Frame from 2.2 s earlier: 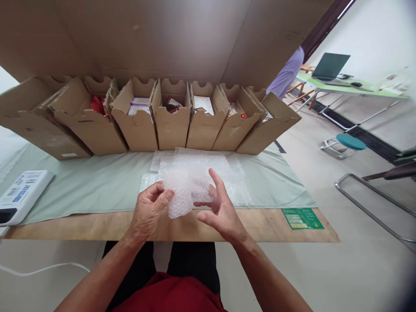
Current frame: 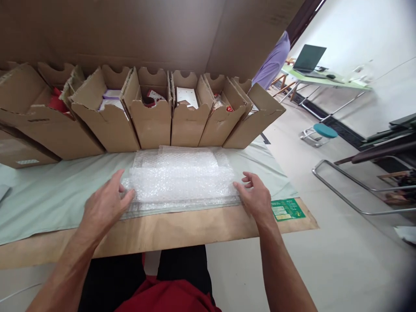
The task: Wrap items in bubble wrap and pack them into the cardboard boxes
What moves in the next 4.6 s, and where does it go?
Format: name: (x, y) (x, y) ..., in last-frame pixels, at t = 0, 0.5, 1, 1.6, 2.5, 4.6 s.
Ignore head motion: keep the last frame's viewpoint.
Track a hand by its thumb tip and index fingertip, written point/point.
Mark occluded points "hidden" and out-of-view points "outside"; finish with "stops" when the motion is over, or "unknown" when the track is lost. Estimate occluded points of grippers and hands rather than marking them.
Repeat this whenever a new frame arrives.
stack of bubble wrap sheets: (184, 165) (183, 179) (185, 188) (179, 193) (184, 211) (164, 258)
left hand: (130, 189)/(123, 173) (149, 172)/(140, 156) (145, 181)/(144, 165) (140, 188)/(131, 177) (137, 205)/(137, 199) unknown
right hand: (236, 182)/(241, 175) (216, 169)/(226, 162) (219, 180)/(223, 182) (213, 189)/(221, 190) (215, 211)/(214, 198) (214, 208)/(191, 220)

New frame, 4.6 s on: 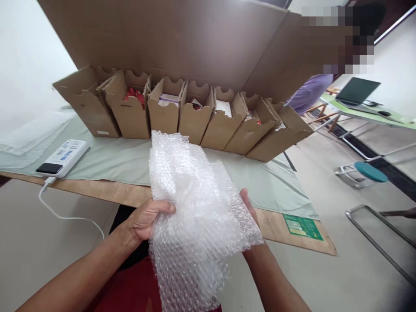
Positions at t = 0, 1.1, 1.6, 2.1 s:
stack of bubble wrap sheets: (194, 217) hidden (19, 118) (38, 137)

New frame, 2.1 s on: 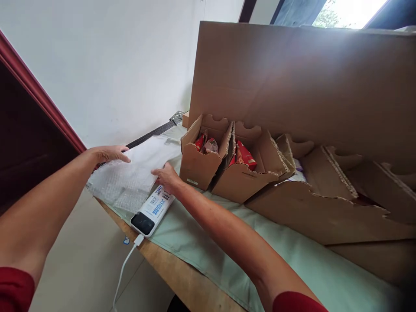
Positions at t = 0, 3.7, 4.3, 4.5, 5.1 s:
stack of bubble wrap sheets: (131, 175) (138, 169) stops
bubble wrap sheet: hidden hidden (154, 218) outside outside
left hand: (132, 158)/(130, 151) (156, 183)/(147, 174) (165, 220)/(156, 210) outside outside

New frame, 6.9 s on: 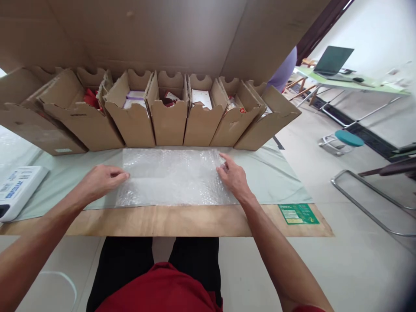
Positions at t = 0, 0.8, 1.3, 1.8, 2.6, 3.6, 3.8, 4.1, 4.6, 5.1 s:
cardboard box with Super Meal carton: (268, 117) (268, 117) (268, 117) (268, 119) (282, 138) (282, 138) (282, 138) (282, 138) (269, 138) (268, 142)
right hand: (220, 170)/(219, 155) (219, 178)/(220, 167) (186, 174)/(186, 162) (278, 129)/(278, 117) (332, 150)/(324, 140) (269, 152)/(272, 134) (213, 178)/(210, 164) (201, 191)/(198, 180) (291, 143)/(286, 139) (280, 150)/(285, 130)

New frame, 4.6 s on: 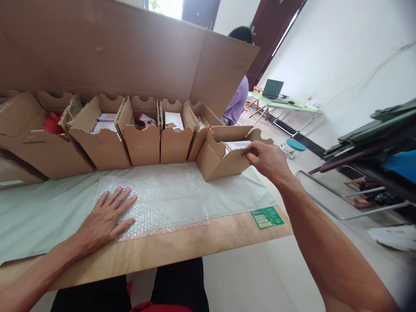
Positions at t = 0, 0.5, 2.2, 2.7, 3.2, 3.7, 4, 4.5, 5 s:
bubble wrap sheet: (155, 201) (155, 201) (159, 214) (156, 212) (160, 233) (146, 204) (146, 198) (146, 201) (155, 205)
left hand: (132, 219)/(136, 197) (133, 217)/(137, 195) (114, 209)/(109, 214) (107, 210)/(106, 205) (150, 175)/(154, 160) (137, 251)/(144, 210) (142, 232)/(148, 211) (142, 235)/(146, 222) (142, 219)/(144, 209)
right hand: (247, 155)/(244, 151) (238, 163)/(240, 146) (207, 217)/(205, 207) (200, 205)/(202, 206) (177, 274)/(182, 233) (175, 228)/(160, 218) (158, 201)/(160, 190) (165, 230)/(157, 224) (167, 209)/(166, 202)

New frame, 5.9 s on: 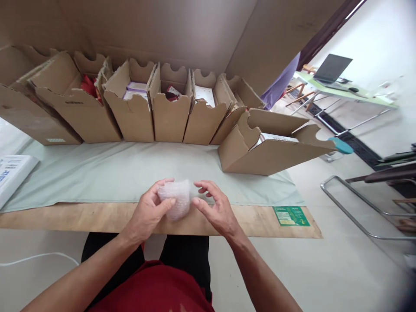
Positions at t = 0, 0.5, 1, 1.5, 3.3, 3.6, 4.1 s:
bubble wrap sheet: (175, 198) (271, 180) (273, 127) (258, 133) (221, 166) stops
cardboard box with Super Meal carton: (270, 142) (270, 142) (269, 151) (269, 152) (253, 171) (208, 141) (198, 153)
left hand: (177, 197)/(174, 181) (220, 177)/(230, 151) (252, 146)/(252, 149) (256, 145)/(256, 149) (220, 192)/(210, 164) (190, 169)/(180, 154) (161, 177)/(157, 160)
right hand: (191, 198)/(191, 186) (290, 176)/(288, 180) (278, 130)/(294, 132) (254, 140)/(267, 143) (275, 193)/(283, 177) (239, 175)/(244, 158) (218, 176)/(225, 159)

